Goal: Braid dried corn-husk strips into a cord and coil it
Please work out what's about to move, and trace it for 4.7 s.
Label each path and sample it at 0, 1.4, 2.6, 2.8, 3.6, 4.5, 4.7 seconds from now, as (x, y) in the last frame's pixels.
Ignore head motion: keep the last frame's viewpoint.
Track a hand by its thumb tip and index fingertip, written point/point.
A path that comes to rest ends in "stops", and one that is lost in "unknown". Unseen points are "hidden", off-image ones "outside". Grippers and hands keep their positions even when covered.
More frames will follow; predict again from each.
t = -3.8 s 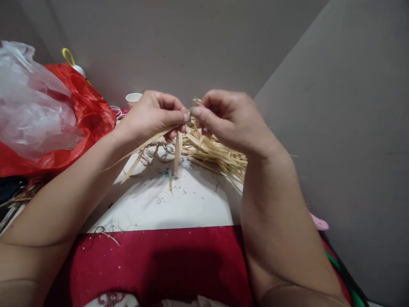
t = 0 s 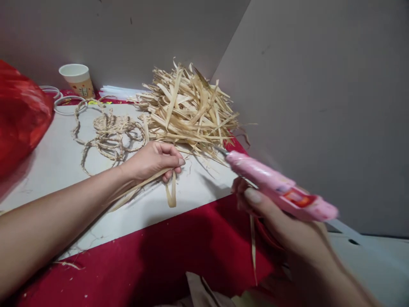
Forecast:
corn-husk braid with loose ends: (167, 171) (165, 160) (167, 159) (167, 158) (167, 158) (177, 176) (177, 178)
pink hot glue gun: (278, 186) (224, 169) (222, 169) (222, 169) (271, 151) (230, 165) (230, 165)
left hand: (187, 164)/(183, 165) (179, 148)/(175, 148) (183, 148)/(177, 148) (182, 147)/(177, 147) (188, 150)/(179, 149) (195, 177)/(189, 175) (195, 179)/(188, 177)
right hand: (237, 194)/(229, 159) (200, 172)/(192, 151) unknown

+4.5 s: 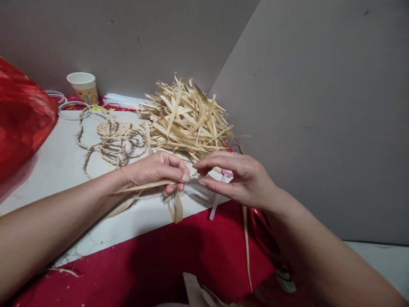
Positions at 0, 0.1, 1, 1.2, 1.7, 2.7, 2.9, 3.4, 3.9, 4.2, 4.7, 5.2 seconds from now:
corn-husk braid with loose ends: (178, 182) (178, 184) (197, 172) (182, 183) (186, 191) (191, 169) (173, 157) (132, 116) (92, 105) (93, 104) (110, 121) (113, 114)
left hand: (195, 183)/(189, 182) (195, 185)/(189, 184) (194, 176)/(187, 187) (200, 180)/(195, 183) (193, 193)/(193, 194) (193, 172)/(189, 178) (194, 147)/(184, 147) (148, 92)/(139, 96) (96, 78)/(89, 81) (97, 83)/(86, 88) (118, 100)/(112, 99) (122, 92)/(115, 92)
right hand: (200, 181)/(193, 173) (199, 183)/(193, 179) (202, 174)/(209, 186) (217, 171)/(219, 177) (207, 194)/(204, 192) (215, 158)/(215, 171) (220, 145)/(220, 156) (128, 120)/(145, 119) (86, 89)/(98, 94) (126, 139)/(127, 140) (234, 173)/(229, 160) (190, 133)/(188, 135)

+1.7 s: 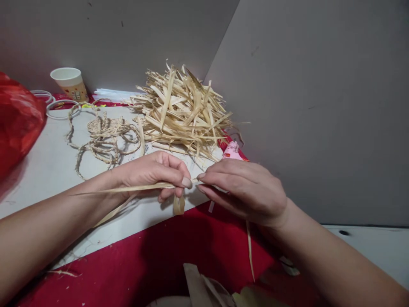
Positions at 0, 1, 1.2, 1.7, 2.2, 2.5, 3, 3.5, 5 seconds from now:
corn-husk braid with loose ends: (179, 186) (185, 162) (164, 152) (113, 110) (73, 102) (74, 101) (95, 118) (96, 110) (107, 103)
pink hot glue gun: (233, 152) (233, 152) (233, 152) (233, 152) (233, 152) (233, 152) (225, 156) hidden (246, 167)
left hand: (187, 188)/(186, 189) (187, 165)/(183, 172) (185, 139)/(175, 140) (127, 80)/(120, 87) (71, 71)/(65, 76) (75, 77)/(64, 84) (101, 94)/(94, 93) (101, 84)/(95, 85) (104, 94)/(101, 98)
right hand: (202, 188)/(197, 187) (209, 149)/(211, 163) (213, 135)/(214, 147) (107, 114)/(130, 113) (63, 85)/(78, 90) (111, 136)/(114, 137) (233, 163)/(227, 150) (176, 124)/(176, 126) (96, 98)/(114, 101)

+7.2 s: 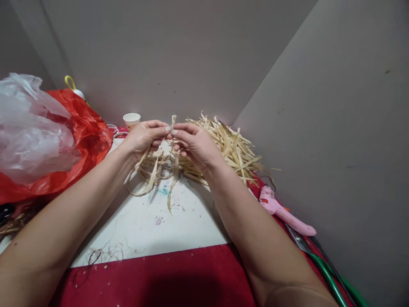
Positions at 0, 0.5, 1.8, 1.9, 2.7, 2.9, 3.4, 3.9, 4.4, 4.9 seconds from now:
corn-husk braid with loose ends: (169, 139) (170, 139) (164, 143) (166, 143) (170, 147) (170, 147) (170, 145) (170, 136) (170, 140) (172, 145)
single corn-husk strip: hidden hidden (215, 170) (222, 164) (240, 154) (237, 136) (220, 149) (196, 154) (195, 144) (191, 142)
left hand: (172, 131)/(167, 131) (170, 132)/(167, 131) (173, 132)/(167, 131) (175, 134)/(169, 133) (179, 137)/(172, 137) (178, 136)/(173, 136) (178, 135)/(174, 135) (179, 124)/(173, 125) (179, 129)/(174, 129) (179, 130)/(173, 130)
right hand: (168, 130)/(170, 128) (169, 136)/(176, 135) (220, 167)/(219, 170) (223, 164)/(222, 168) (238, 152)/(236, 138) (241, 151)/(237, 145) (215, 149)/(217, 159) (184, 138)/(189, 150) (211, 142)/(198, 144) (207, 157)/(200, 153)

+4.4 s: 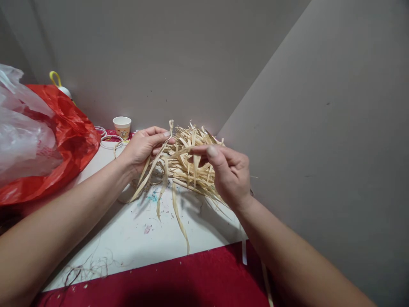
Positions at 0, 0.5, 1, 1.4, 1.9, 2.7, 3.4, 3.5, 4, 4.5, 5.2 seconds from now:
corn-husk braid with loose ends: (164, 147) (165, 152) (177, 156) (178, 165) (180, 153) (181, 157) (184, 160) (184, 160) (185, 161) (186, 164) (195, 166)
single corn-husk strip: (189, 152) (184, 150) (184, 156) (188, 167) (190, 176) (195, 183) (196, 187) (195, 186) (193, 187) (202, 193) (193, 195)
left hand: (173, 136)/(168, 136) (172, 137)/(167, 137) (182, 143)/(177, 143) (189, 155)/(185, 154) (191, 144)/(181, 145) (191, 151)/(185, 152) (194, 154)/(186, 154) (193, 154)/(186, 155) (193, 157)/(186, 157) (186, 165)/(190, 160) (191, 165)/(192, 172)
right hand: (203, 151)/(191, 152) (198, 164)/(193, 160) (180, 168)/(180, 171) (184, 164)/(186, 161) (192, 153)/(195, 156) (184, 161)/(189, 159) (181, 163)/(188, 164) (182, 162)/(191, 165) (184, 160)/(186, 171) (185, 162)/(190, 174) (192, 161)/(195, 171)

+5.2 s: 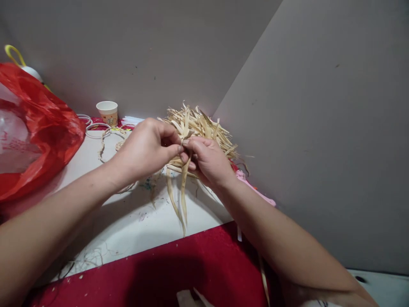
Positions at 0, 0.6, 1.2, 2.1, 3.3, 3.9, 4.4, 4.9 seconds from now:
corn-husk braid with loose ends: (184, 149) (185, 145) (157, 128) (139, 144) (156, 147) (155, 145) (140, 141) (128, 142)
single corn-husk strip: (184, 181) (181, 184) (173, 165) (155, 181) (177, 172) hidden hidden hidden
left hand: (180, 148)/(181, 156) (180, 152)/(181, 152) (168, 115)/(161, 119) (135, 140)/(135, 130) (157, 135)/(148, 142) (152, 138)/(147, 146) (152, 125)/(142, 136) (144, 116)/(139, 132)
right hand: (182, 144)/(185, 155) (181, 138)/(189, 150) (149, 119)/(159, 139) (132, 135)/(142, 146) (156, 139)/(162, 149) (156, 139)/(160, 140) (144, 132)/(146, 137) (171, 102)/(172, 121)

